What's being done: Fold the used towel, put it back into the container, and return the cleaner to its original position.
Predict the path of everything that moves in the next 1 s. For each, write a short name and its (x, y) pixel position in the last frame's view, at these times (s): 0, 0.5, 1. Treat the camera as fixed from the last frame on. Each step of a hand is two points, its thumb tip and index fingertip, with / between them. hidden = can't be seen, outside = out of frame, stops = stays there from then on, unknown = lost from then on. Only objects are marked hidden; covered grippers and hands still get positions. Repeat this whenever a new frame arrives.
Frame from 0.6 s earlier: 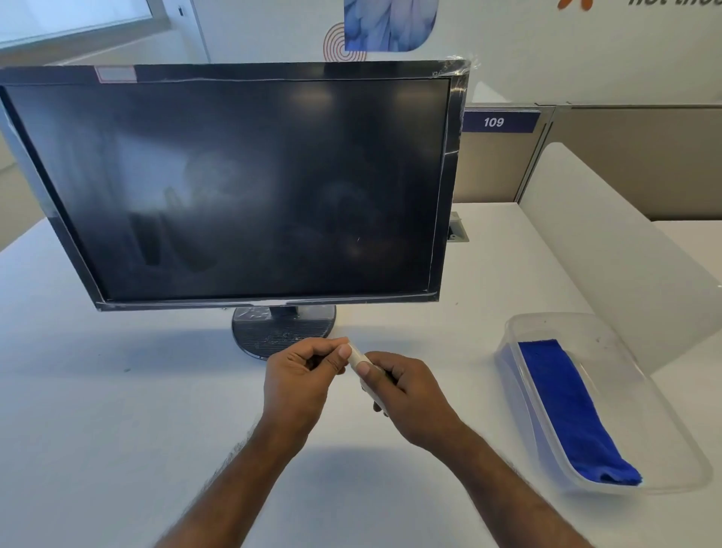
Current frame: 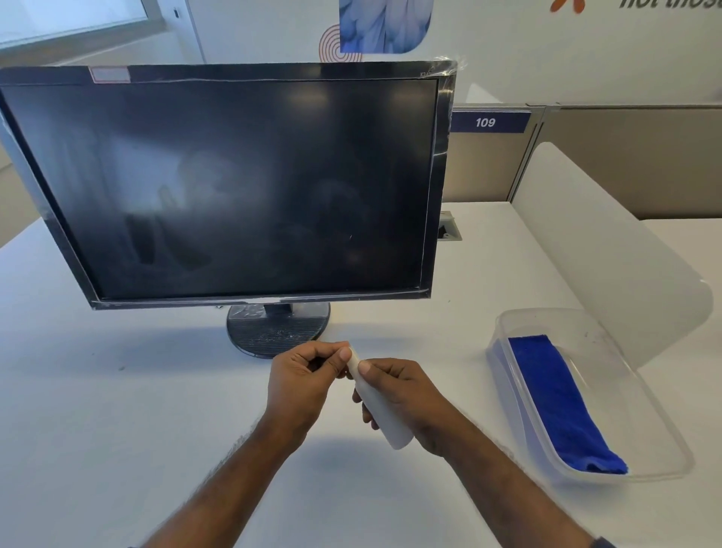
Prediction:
small white spray bottle: (378, 404) (427, 351) (532, 303)
left hand: (345, 352)/(349, 345) (340, 376)/(317, 347) (352, 390)/(324, 351)
right hand: (359, 360)/(348, 381) (426, 332)/(433, 319) (542, 289)/(551, 284)

